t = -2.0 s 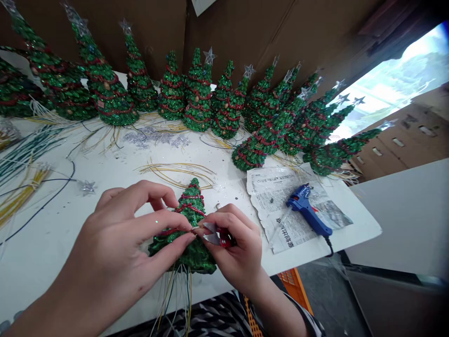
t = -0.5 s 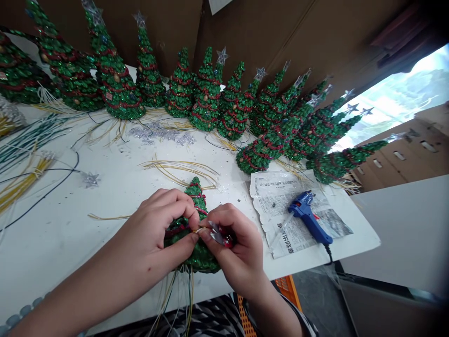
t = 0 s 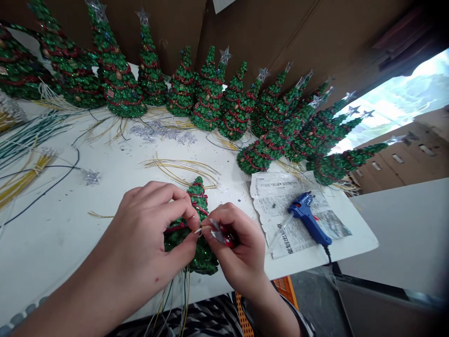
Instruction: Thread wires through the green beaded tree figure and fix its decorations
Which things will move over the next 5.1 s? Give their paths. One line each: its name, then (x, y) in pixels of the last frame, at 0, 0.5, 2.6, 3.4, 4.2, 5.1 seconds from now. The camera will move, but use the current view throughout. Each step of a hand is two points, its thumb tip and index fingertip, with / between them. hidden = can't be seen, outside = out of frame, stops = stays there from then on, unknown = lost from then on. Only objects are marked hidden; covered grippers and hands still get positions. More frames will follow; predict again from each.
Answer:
green tree figure with red garland: (193, 230) (194, 228) hidden (187, 222) (188, 219) (187, 217)
red thread snips: (223, 236) (221, 231) (217, 219) (203, 250) (203, 244) (211, 239)
thin yellow wire with white tip: (201, 229) (201, 224) (200, 212) (197, 225) (201, 220) (197, 218)
right hand: (206, 228)/(203, 235) (205, 223)/(205, 230) (204, 215)/(207, 229) (208, 241)/(194, 228) (199, 236)/(196, 226) (209, 224)/(191, 220)

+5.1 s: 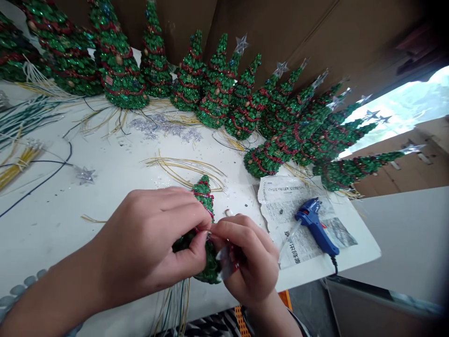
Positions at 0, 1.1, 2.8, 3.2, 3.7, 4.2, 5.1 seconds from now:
green tree figure with red garland: (199, 232) (193, 236) hidden (196, 234) (193, 239) stops
red thread snips: (227, 259) (240, 244) (242, 235) (245, 274) (242, 280) (232, 251) (216, 253)
thin yellow wire with white tip: (210, 233) (207, 231) (213, 222) (208, 246) (201, 255) (197, 255) hidden
left hand: (198, 221)/(199, 239) (193, 218)/(195, 229) unknown
right hand: (222, 238)/(204, 235) (216, 228)/(208, 228) (209, 230)/(209, 237) (207, 250)/(209, 258) (209, 264)/(202, 268) (207, 280)/(230, 251) (190, 273)/(212, 248)

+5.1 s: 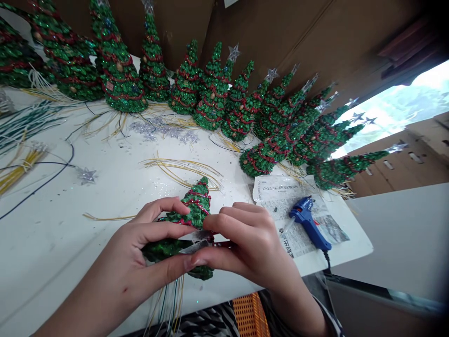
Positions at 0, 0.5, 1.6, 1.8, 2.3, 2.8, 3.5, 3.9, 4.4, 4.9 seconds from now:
red thread snips: (209, 242) (207, 243) (216, 237) (214, 240) (210, 242) (205, 244) (206, 245) (206, 245) (249, 210) (242, 215)
thin yellow wire with white tip: hidden hidden (200, 244) hidden hidden hidden hidden hidden (198, 245) (200, 234)
right hand: (185, 257)/(207, 241) (189, 254)/(213, 245) (203, 263)/(215, 238) (196, 261)/(213, 240) (194, 257)/(211, 242) (187, 259)/(216, 251) (188, 257)/(218, 255) (192, 258)/(219, 253) (237, 202)/(240, 206) (234, 210)/(238, 212)

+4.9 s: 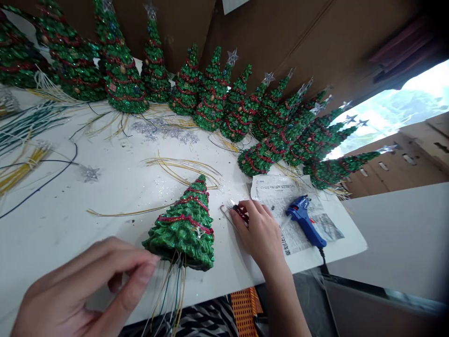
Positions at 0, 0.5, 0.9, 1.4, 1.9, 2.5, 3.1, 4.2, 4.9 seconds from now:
red thread snips: (241, 213) (229, 210) hidden hidden hidden hidden hidden hidden hidden
thin yellow wire with white tip: (199, 231) (203, 226) (205, 222) (206, 223) (208, 220) (209, 223) (206, 228) (198, 232) (198, 236)
right hand: (233, 208)/(236, 210) (204, 245)/(201, 228) (194, 236)/(190, 225) (203, 226)/(193, 230) (202, 225)/(199, 221) (203, 221)/(201, 220) (199, 221)/(194, 227) (188, 230)/(185, 234) (188, 231)/(188, 239)

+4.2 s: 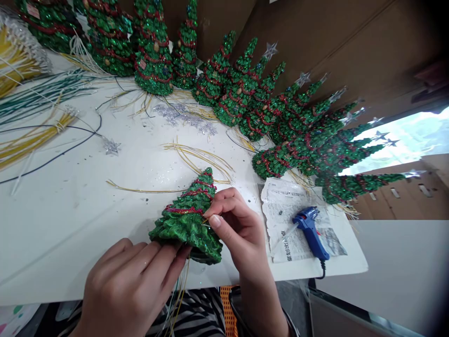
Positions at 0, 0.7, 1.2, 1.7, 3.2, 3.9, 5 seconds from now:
left hand: (180, 245)/(171, 271) (168, 258)/(180, 277) (159, 257)/(179, 268) unknown
right hand: (207, 215)/(204, 218) (207, 216)/(207, 224) (207, 215)/(205, 222) (202, 217)/(201, 221) (214, 221)/(201, 217) (212, 217)/(206, 221) (208, 212)/(208, 223)

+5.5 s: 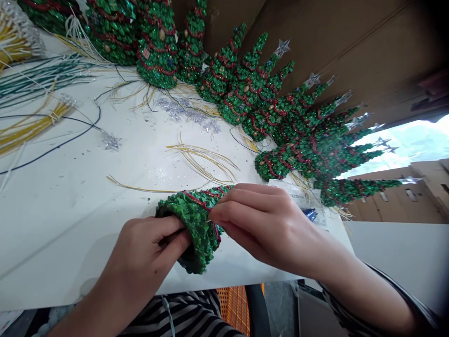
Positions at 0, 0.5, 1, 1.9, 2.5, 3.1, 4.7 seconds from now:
green tree figure with red garland: (195, 222) (195, 223) (196, 223) (194, 221) (197, 219) (202, 226) (205, 225)
blue hot glue gun: (309, 215) (309, 215) (309, 215) (309, 215) (309, 215) (309, 215) (343, 236)
left hand: (184, 226)/(175, 255) (181, 226)/(173, 254) (178, 227)/(174, 255) (179, 227)/(178, 250) (185, 223)/(188, 249) (171, 240)/(182, 252) (183, 263)/(194, 266)
right hand: (218, 215)/(216, 227) (218, 218)/(216, 233) (216, 219)/(215, 227) (216, 222)/(208, 223) (219, 214)/(214, 226) (240, 243)/(219, 245) (341, 239)/(320, 235)

